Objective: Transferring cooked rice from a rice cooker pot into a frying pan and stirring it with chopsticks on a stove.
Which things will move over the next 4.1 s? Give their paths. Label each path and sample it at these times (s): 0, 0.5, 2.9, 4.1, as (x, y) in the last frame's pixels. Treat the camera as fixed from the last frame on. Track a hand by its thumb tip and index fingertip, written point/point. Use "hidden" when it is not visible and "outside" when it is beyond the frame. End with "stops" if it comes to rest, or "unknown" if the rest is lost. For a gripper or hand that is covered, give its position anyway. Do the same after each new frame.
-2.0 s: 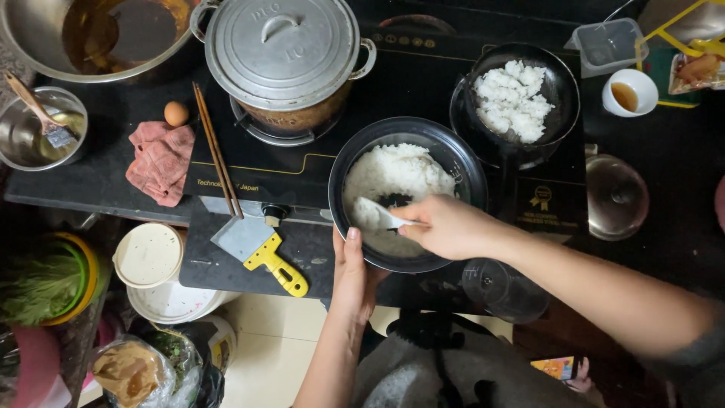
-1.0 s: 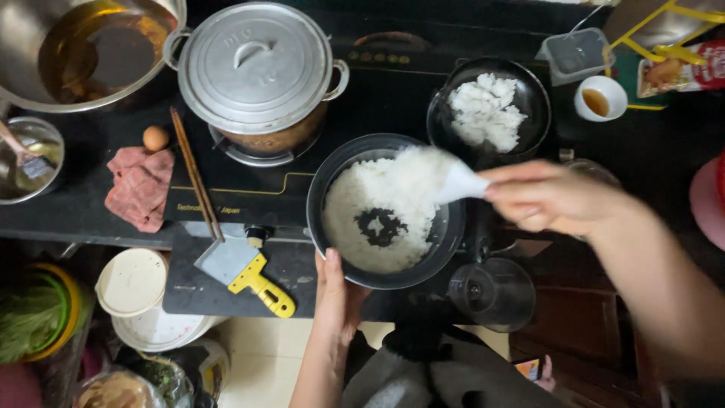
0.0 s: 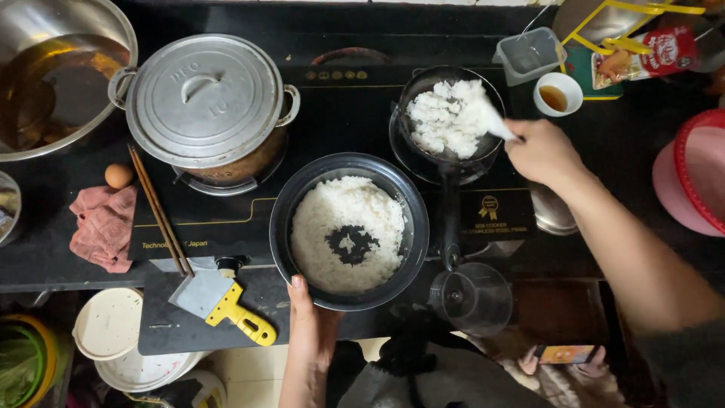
black rice cooker pot: (349, 231) (360, 230) (676, 129) (671, 152)
white rice paddle: (494, 122) (487, 121) (630, 131) (630, 131)
clear plastic measuring cup: (471, 299) (471, 299) (471, 299) (381, 337)
left hand: (295, 277)/(306, 248) (301, 273)/(320, 250) (355, 345)/(366, 315) (352, 354)/(350, 361)
right hand: (511, 141)/(502, 118) (504, 139)/(491, 117) (641, 163)/(636, 149) (466, 260)/(448, 260)

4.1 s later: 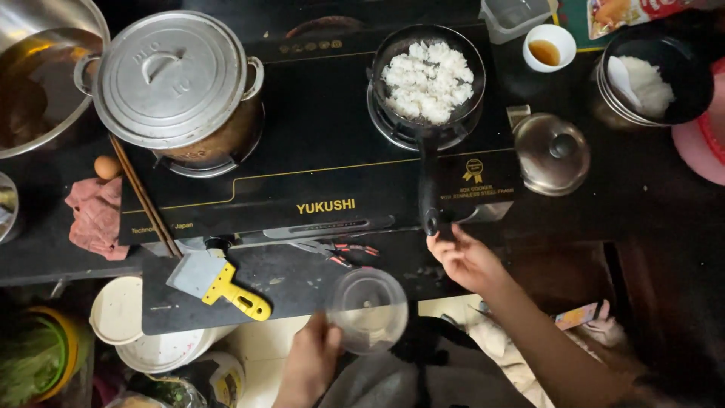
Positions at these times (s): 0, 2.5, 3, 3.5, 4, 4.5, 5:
clear plastic measuring cup: (367, 309) hidden hidden hidden hidden (643, 173) (643, 173)
pair of wooden chopsticks: (145, 197) (145, 197) (145, 197) (145, 197) (145, 197) (153, 183) (296, 164)
left hand: (339, 327)/(338, 334) outside outside outside (431, 327)/(455, 311) outside/(183, 404) (325, 334)/(332, 321)
right hand: (453, 229)/(436, 231) (607, 172)/(622, 165) outside (103, 387)/(48, 393) (126, 222)/(95, 222) (167, 254)/(159, 252) (310, 249)/(293, 248)

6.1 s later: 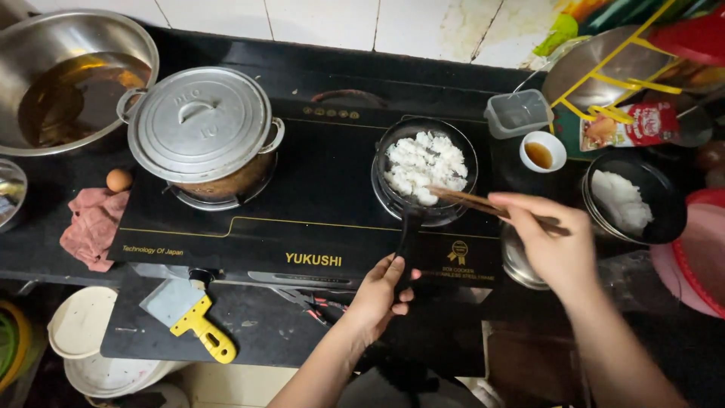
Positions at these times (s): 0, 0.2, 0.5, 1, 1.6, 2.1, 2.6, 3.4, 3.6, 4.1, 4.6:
pair of wooden chopsticks: (498, 210) (511, 201) (495, 216) (522, 213) (511, 207) (484, 201) (493, 201) (508, 203) (514, 206) (508, 202) (476, 152)
left hand: (402, 257)/(403, 264) (399, 257)/(398, 263) (397, 258)/(393, 264) (396, 259)/(393, 265) (396, 258)/(392, 264) (396, 258)/(391, 263) (396, 258)/(392, 264) (392, 260)/(390, 267) (391, 262)/(391, 265) (393, 278)/(388, 264) (392, 275)/(380, 248)
right hand: (512, 201)/(498, 196) (525, 199)/(515, 193) (525, 215)/(516, 216) (545, 218)/(544, 221) (538, 219)/(533, 224) (494, 216)/(483, 212) (517, 200)/(509, 192) (533, 205)/(519, 200) (537, 206)/(525, 203) (535, 196)/(541, 179) (475, 140)/(468, 127)

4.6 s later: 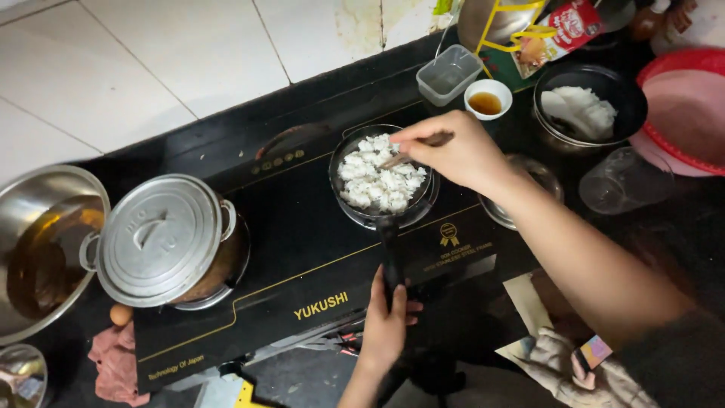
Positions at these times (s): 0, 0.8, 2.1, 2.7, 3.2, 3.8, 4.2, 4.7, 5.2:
pair of wooden chopsticks: (417, 150) (489, 165) (463, 190) (454, 184) (442, 176) (426, 182) (441, 177) (425, 176) (445, 167)
left hand: (401, 289)/(381, 267) (404, 304)/(381, 278) (409, 315)/(383, 279) (396, 317)/(369, 277) (388, 319)/(361, 280) (396, 328)/(369, 288) (405, 328)/(381, 288) stops
right hand: (406, 146)/(395, 136) (505, 152)/(512, 141) (487, 175)/(495, 165) (469, 169)/(478, 159) (456, 162)/(464, 155) (440, 174)/(440, 179) (454, 170)/(455, 180) (438, 173)/(434, 185) (456, 170)/(451, 184)

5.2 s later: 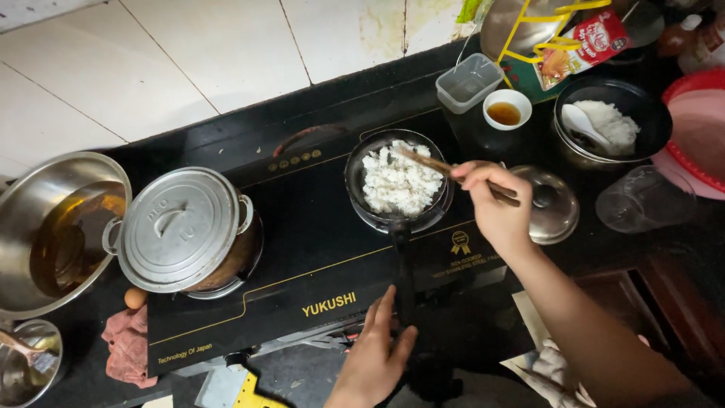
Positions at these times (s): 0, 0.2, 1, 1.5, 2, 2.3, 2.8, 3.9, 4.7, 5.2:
pair of wooden chopsticks: (458, 175) (450, 186) (499, 192) (494, 205) (487, 218) (471, 211) (454, 204) (456, 220) (445, 221) (462, 219)
left hand: (412, 329)/(391, 287) (410, 326)/(389, 284) (376, 310)/(354, 272) (379, 316)/(357, 276) (393, 325)/(370, 288) (410, 316)/(387, 285) (411, 322)/(397, 289) (409, 322)/(407, 292) stops
right hand: (468, 178)/(462, 191) (469, 185)/(464, 198) (522, 189)/(528, 197) (519, 192)/(529, 203) (504, 203)/(510, 214) (489, 200)/(487, 209) (475, 197)/(472, 204) (473, 207)/(479, 200) (462, 213)/(468, 204) (484, 206)/(493, 193)

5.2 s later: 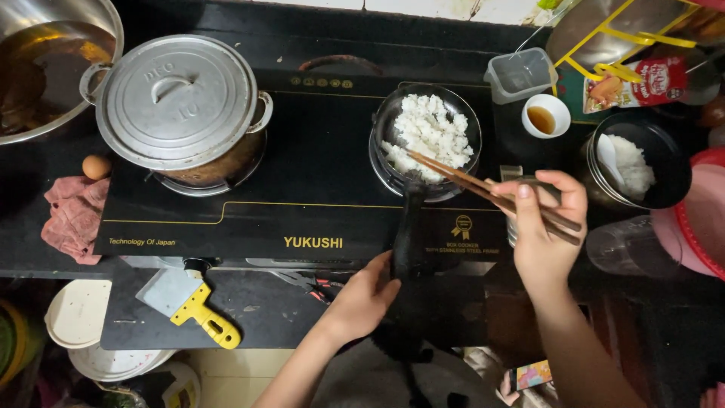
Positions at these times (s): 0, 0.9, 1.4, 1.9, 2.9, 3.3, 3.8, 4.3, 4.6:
pair of wooden chopsticks: (494, 196) (486, 194) (538, 199) (497, 185) (486, 201) (483, 218) (495, 208) (523, 195) (511, 194)
right hand: (524, 190)/(538, 180) (516, 193)/(520, 188) (573, 183)/(584, 173) (522, 168)/(525, 161) (510, 192)/(502, 199) (507, 209)/(513, 209) (518, 200)/(527, 204) (562, 189)/(560, 189) (547, 185)/(543, 184)

